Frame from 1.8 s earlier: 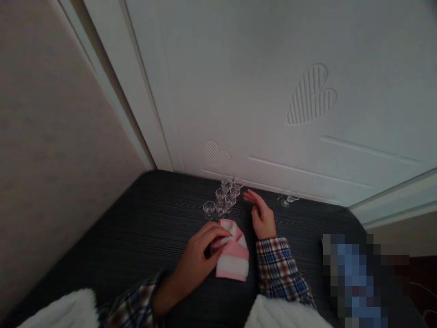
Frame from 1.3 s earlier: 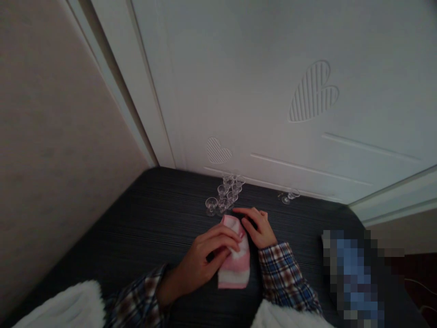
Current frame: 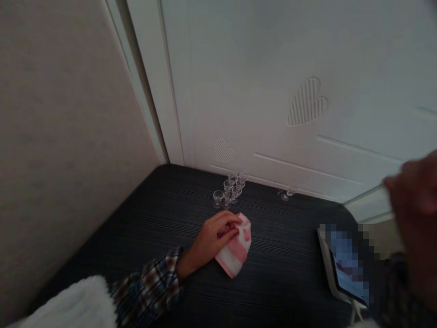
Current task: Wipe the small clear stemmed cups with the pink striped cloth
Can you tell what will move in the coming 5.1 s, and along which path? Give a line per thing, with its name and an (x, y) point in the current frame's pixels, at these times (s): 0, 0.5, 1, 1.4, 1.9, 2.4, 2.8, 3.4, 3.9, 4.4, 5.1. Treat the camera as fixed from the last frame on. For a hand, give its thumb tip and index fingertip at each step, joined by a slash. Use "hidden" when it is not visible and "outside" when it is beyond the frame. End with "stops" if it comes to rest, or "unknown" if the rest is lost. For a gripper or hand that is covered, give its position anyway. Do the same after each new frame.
pink and white striped cloth: (234, 246) (229, 244) (269, 213) (266, 217) (258, 221) (246, 227) stops
small clear stemmed cup: (218, 199) (218, 199) (218, 197) (216, 200) (231, 216) (233, 222) (229, 219) (230, 221) (237, 217) (239, 220) (238, 216)
left hand: (236, 230)/(243, 224) (233, 222)/(234, 219) (217, 204)/(216, 190) (223, 205)/(220, 199) (234, 223)/(237, 211) (234, 228)/(238, 216) (232, 224)/(229, 214) (233, 225)/(229, 221) (231, 227)/(232, 211) (234, 233)/(231, 222) (233, 222)/(233, 210)

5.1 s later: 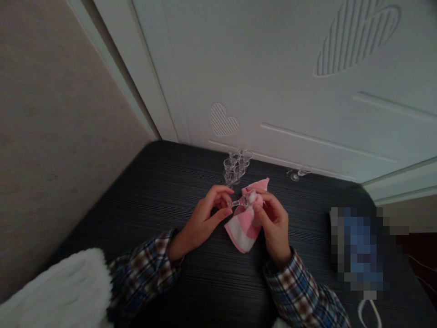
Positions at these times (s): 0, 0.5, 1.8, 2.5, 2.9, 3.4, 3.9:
left hand: (234, 209)/(234, 194) (232, 207)/(233, 202) (234, 209)/(236, 198) (236, 211)/(237, 198) (232, 208)/(235, 202) stops

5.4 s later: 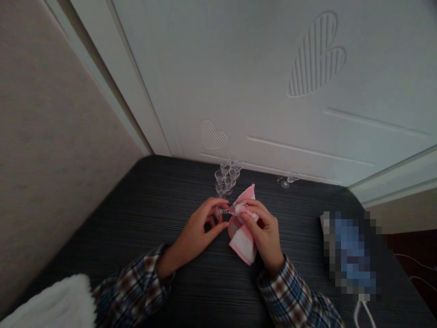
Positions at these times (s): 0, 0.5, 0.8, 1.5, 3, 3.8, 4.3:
left hand: (227, 223)/(227, 205) (227, 224)/(225, 223) (215, 208)/(219, 224) (222, 214)/(223, 211) (220, 212)/(224, 221) (226, 219)/(223, 209) (228, 222)/(227, 221)
right hand: (243, 216)/(238, 211) (241, 218)/(237, 212) (235, 222)/(232, 216) (239, 218)/(236, 210) (245, 218)/(239, 211) (245, 215)/(236, 209) (245, 214)/(240, 217)

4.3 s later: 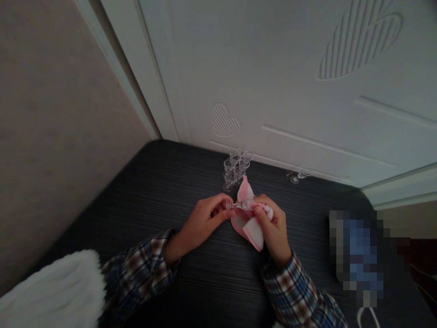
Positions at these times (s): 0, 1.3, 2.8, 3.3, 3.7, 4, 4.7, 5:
small clear stemmed cup: (239, 206) (233, 200) (239, 212) (244, 204) (243, 204) (243, 204) (234, 208) (236, 208)
left hand: (236, 213)/(234, 211) (230, 202)/(232, 207) (233, 210)/(234, 221) (235, 215)/(236, 198) (231, 212)/(232, 201) (233, 212)/(231, 212) (235, 215)/(229, 216) (236, 214)/(228, 218)
right hand: (254, 206)/(249, 209) (271, 204)/(248, 199) (246, 216)/(244, 212) (256, 206)/(257, 209) (255, 208)/(254, 208) (254, 208)/(251, 206) (256, 217)/(250, 209) (262, 209)/(270, 202)

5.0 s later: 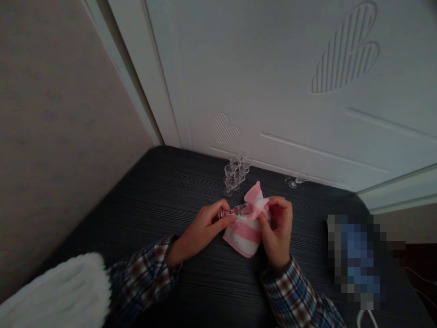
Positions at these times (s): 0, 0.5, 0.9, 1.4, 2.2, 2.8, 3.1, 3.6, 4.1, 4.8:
pink and white striped cloth: (247, 224) (248, 222) (243, 224) (243, 221) (247, 224) (245, 229) (240, 232) (241, 230) stops
small clear stemmed cup: (236, 211) (234, 210) (238, 222) (241, 209) (237, 216) (235, 218) (238, 214) (232, 212) (230, 213) (230, 215)
left hand: (236, 217)/(229, 221) (236, 216)/(230, 220) (240, 228)/(234, 229) (236, 214)/(234, 222) (237, 227)/(240, 222) (237, 222)/(234, 227) (231, 209)/(234, 210) (234, 219)/(234, 209) (236, 223)/(236, 210) (237, 222)/(237, 213)
right hand: (262, 212)/(269, 205) (260, 208)/(251, 202) (253, 218)/(238, 210) (258, 210)/(249, 195) (251, 212)/(246, 208) (250, 219)/(247, 211) (243, 225)/(241, 213) (248, 222)/(240, 208) (257, 215)/(253, 203) (238, 224)/(242, 211)

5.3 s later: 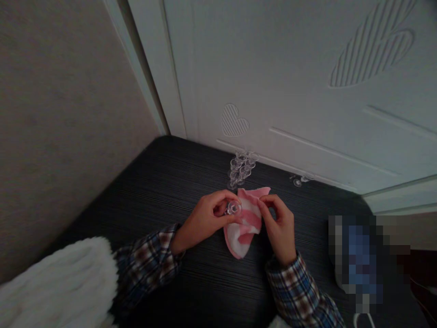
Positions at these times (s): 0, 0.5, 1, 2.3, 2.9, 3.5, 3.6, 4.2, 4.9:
left hand: (242, 220)/(239, 206) (237, 215)/(243, 209) (233, 207)/(235, 197) (235, 212)/(228, 208) (233, 211)/(223, 206) (231, 210)/(227, 205) (231, 212)/(228, 206) (237, 207)/(236, 191) (238, 212)/(241, 203)
right hand: (262, 203)/(259, 204) (248, 214)/(241, 210) (251, 218)/(238, 206) (251, 218)/(238, 201) (253, 219)/(238, 205) (253, 221)/(238, 208) (253, 219)/(237, 206) (250, 212)/(248, 212) (243, 215)/(244, 202)

